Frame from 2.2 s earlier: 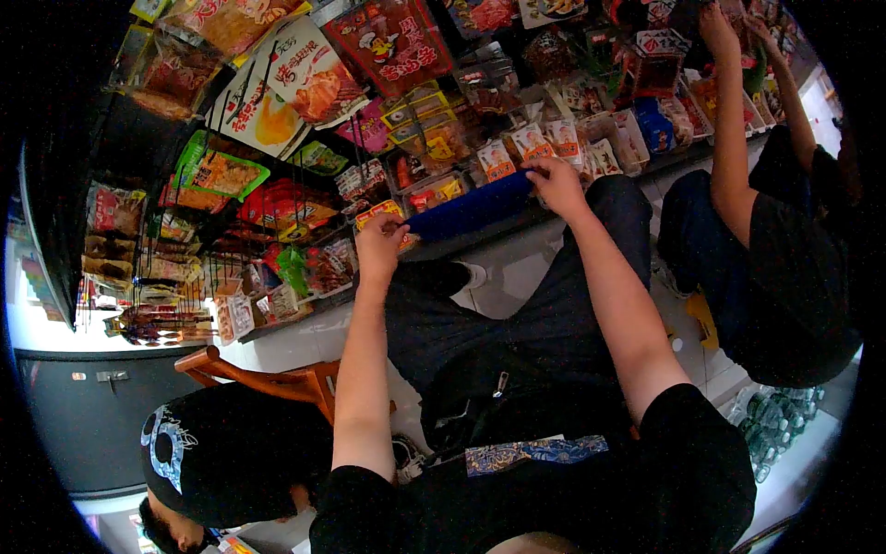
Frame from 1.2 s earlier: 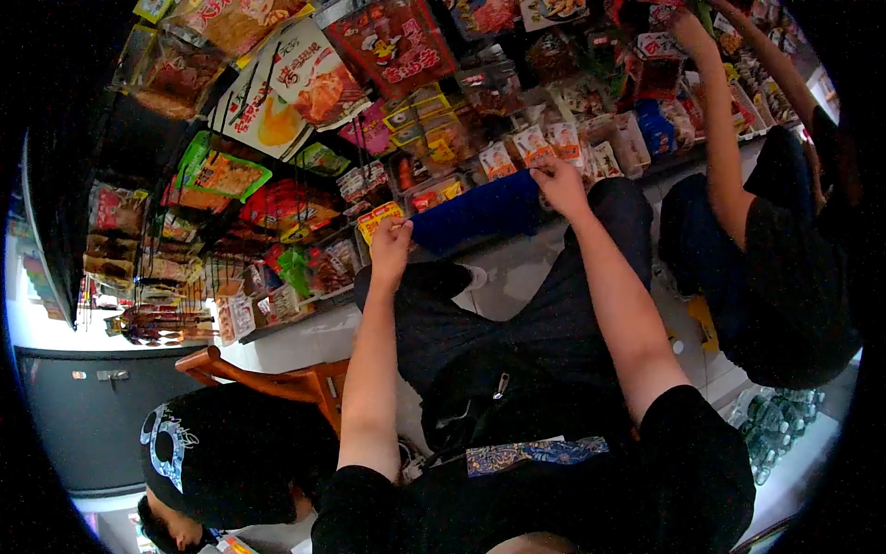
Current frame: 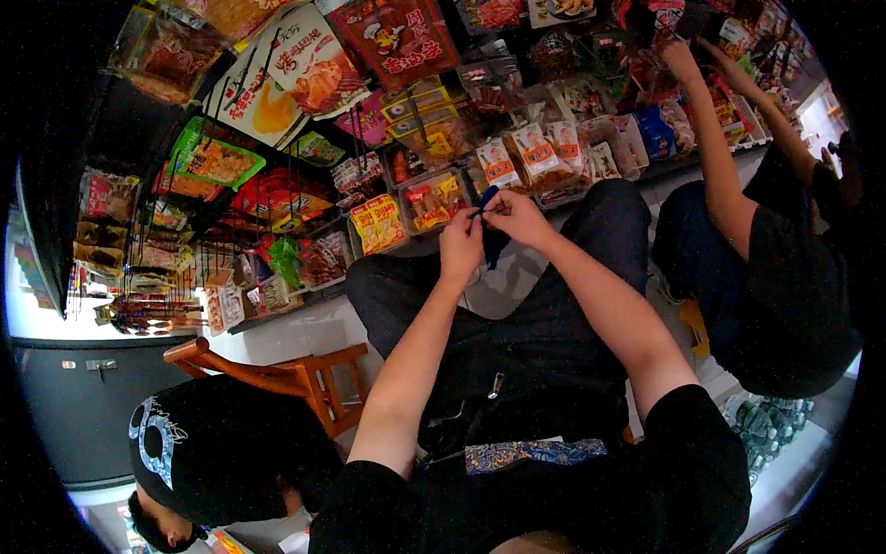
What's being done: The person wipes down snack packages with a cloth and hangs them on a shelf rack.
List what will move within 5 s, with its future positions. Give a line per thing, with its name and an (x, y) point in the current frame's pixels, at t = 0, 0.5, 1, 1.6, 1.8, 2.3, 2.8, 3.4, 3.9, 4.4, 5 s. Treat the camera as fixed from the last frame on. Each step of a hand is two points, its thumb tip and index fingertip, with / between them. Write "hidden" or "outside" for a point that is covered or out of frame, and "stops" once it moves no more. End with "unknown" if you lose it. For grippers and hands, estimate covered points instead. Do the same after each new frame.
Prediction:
blue cloth: (491, 224) (489, 225) (478, 232) (480, 227) (482, 225) (477, 222) (488, 224) (501, 213) (593, 149) (582, 145) (551, 130)
left hand: (479, 218)/(473, 210) (481, 221)/(473, 209) (463, 226)/(465, 213) (451, 232)/(448, 223) (449, 230)/(444, 222) (438, 211)/(431, 198) (473, 217)/(478, 208) (481, 206)/(486, 203) (513, 201)/(517, 207) (524, 169)/(518, 173) (534, 147)/(529, 156)
right hand: (486, 217)/(489, 210) (483, 218)/(480, 216) (501, 216)/(495, 200) (497, 219)/(502, 205) (496, 218)/(504, 204) (496, 207)/(494, 201) (517, 168)/(497, 178) (514, 175)/(505, 184) (597, 133)/(597, 136) (585, 128)/(596, 134) (550, 138)/(562, 134)

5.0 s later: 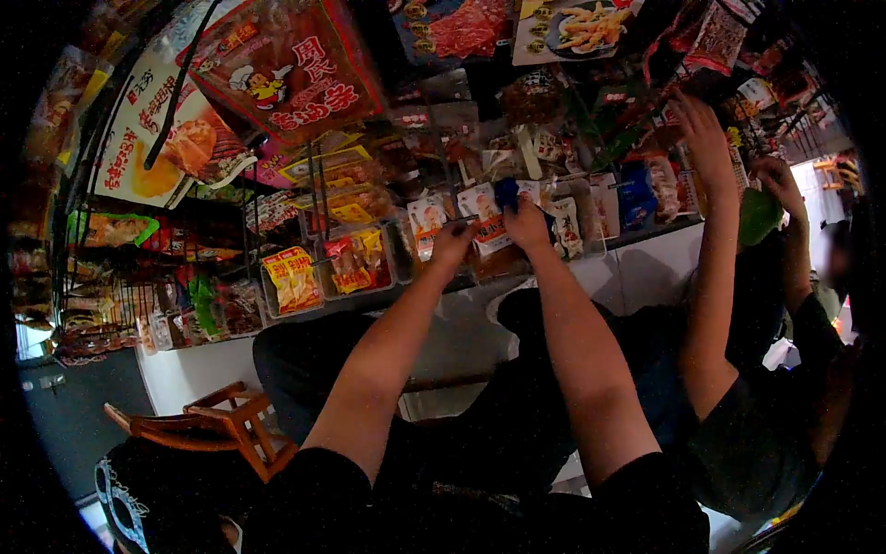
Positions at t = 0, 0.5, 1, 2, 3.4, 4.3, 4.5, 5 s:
blue cloth: (507, 195) (497, 225) (476, 335) (449, 347) (355, 378) (356, 398) (358, 380) (350, 417)
clear snack pouch with white and orange label: (485, 220) (462, 254) (420, 358) (393, 372) (368, 380) (356, 385) (356, 394) (354, 382)
left hand: (480, 228)/(472, 235) (457, 257)/(441, 253) (406, 374)/(403, 350) (363, 370)/(365, 371) (326, 373)/(355, 346) (317, 375)/(353, 356) (317, 381)/(351, 367) (317, 369)/(349, 352)
right hand: (504, 209)/(521, 199) (488, 229)/(509, 218) (464, 338)/(462, 325) (422, 363)/(428, 345) (377, 413)/(352, 382) (368, 435)/(359, 399) (363, 414)/(360, 373) (365, 449)/(340, 423)

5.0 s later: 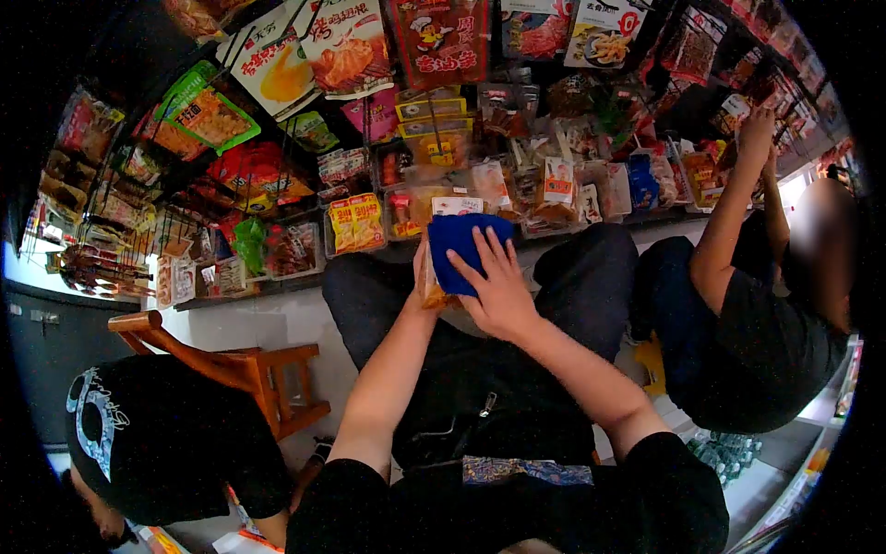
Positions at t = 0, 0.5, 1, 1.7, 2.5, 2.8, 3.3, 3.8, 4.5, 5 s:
blue cloth: (464, 248) (465, 245) (473, 229) (462, 216) (454, 228) (453, 266) (448, 272) (450, 266) (442, 254) (447, 233)
clear snack pouch with white and orange label: (455, 241) (450, 244) (451, 244) (450, 245) (444, 253) (446, 226) (441, 223) (434, 220) (437, 217) (440, 214)
left hand: (425, 228)/(458, 212) (426, 230)/(461, 215) (438, 229)/(464, 219) (427, 238)/(451, 227) (429, 234)/(452, 218) (425, 230)/(451, 214) (422, 233)/(449, 216) (409, 234)/(438, 217) unknown
right hand: (464, 294)/(454, 251) (459, 287)/(450, 243) (465, 267)/(468, 228) (469, 246)/(467, 212) (441, 262)/(438, 225) (436, 314)/(422, 276) (437, 325)/(414, 294) (435, 314)/(419, 277) (442, 302)/(416, 271) (443, 277)/(430, 238)

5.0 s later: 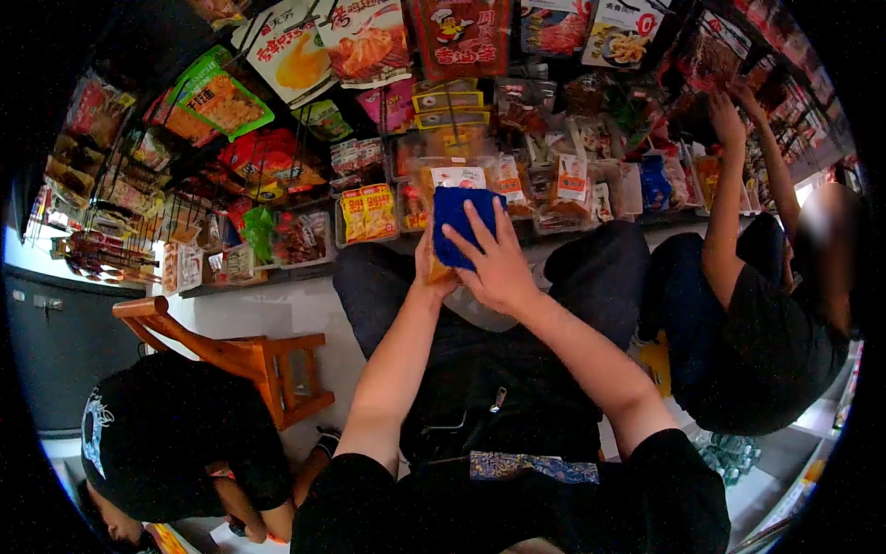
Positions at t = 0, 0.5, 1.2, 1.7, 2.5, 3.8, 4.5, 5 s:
blue cloth: (465, 224) (477, 202) (482, 210) (493, 223) (486, 221) (491, 224) (524, 230) (536, 215)
clear snack pouch with white and orange label: (458, 205) (465, 228) (493, 262) (498, 273) (496, 270) (497, 271) (491, 256) (488, 238)
left hand: (429, 218)/(459, 200) (454, 228)/(460, 212) (488, 260)/(481, 241) (488, 249)/(486, 232) (476, 243)/(478, 231) (483, 247)/(485, 236) (470, 236)/(471, 211) (466, 220)/(468, 213)
right hand: (460, 269)/(448, 228) (471, 246)/(466, 209) (462, 241)/(452, 207) (462, 242)/(460, 215) (462, 246)/(457, 211) (465, 251)/(462, 218) (523, 204)/(514, 217) (531, 194)/(525, 193)

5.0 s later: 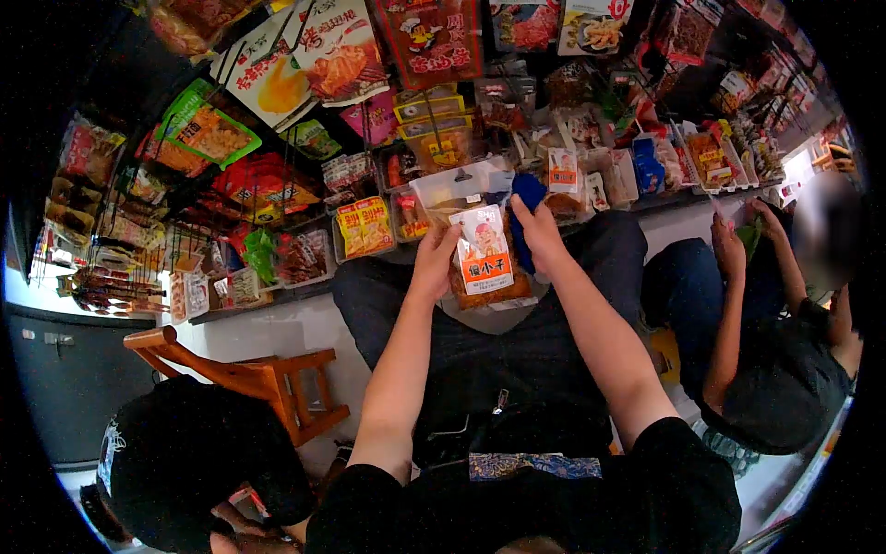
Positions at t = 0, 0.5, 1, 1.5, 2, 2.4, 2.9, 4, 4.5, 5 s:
blue cloth: (525, 215) (519, 201) (518, 216) (520, 217) (521, 221) (516, 226) (539, 201) (484, 241) (487, 248) (485, 235)
clear snack pouch with white and orange label: (479, 242) (480, 244) (487, 254) (485, 256) (485, 255) (476, 248) (479, 243) (472, 249) (461, 229) (455, 238)
left hand: (455, 227)/(457, 219) (457, 228)/(460, 220) (470, 234)/(472, 227) (470, 237)/(471, 229) (468, 237)/(472, 231) (452, 228)/(455, 222) (455, 229)/(456, 218) (436, 226)/(453, 226) (416, 221)/(438, 212) (437, 225)/(447, 220)
right hand: (517, 194)/(512, 194) (537, 195)/(528, 187) (512, 204)/(514, 197) (514, 205)/(512, 202) (516, 205)/(510, 206) (511, 208)/(506, 213) (537, 198)/(532, 199) (467, 282)/(470, 247) (472, 278)/(478, 247) (470, 251)/(481, 213)

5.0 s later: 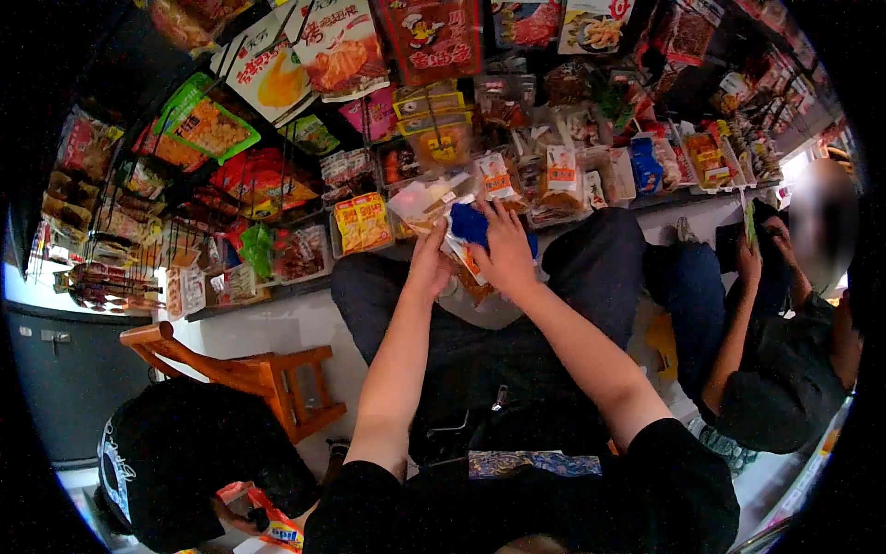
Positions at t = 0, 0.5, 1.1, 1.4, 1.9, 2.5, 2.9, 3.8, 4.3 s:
blue cloth: (485, 230) (495, 214) (520, 218) (494, 211) (477, 245) (509, 210) (506, 240) (458, 298) (532, 217)
clear snack pouch with white and orange label: (454, 233) (453, 233) (469, 217) (464, 217) (458, 210) (431, 204) (433, 205) (430, 210) (435, 213)
left hand: (436, 220)/(447, 215) (422, 218)/(434, 212) (464, 229)/(463, 219) (456, 223)/(463, 218) (422, 221)/(459, 216) (432, 221)/(445, 206) (425, 217)/(437, 208) (413, 222)/(436, 213) (415, 221)/(442, 204)
right hand: (469, 246)/(480, 208) (488, 228)/(500, 228) (512, 211)/(516, 215) (487, 229)/(496, 216) (459, 281)/(453, 236) (497, 221)/(506, 211) (511, 211)/(501, 213) (472, 305)/(461, 281) (522, 228)/(527, 203)

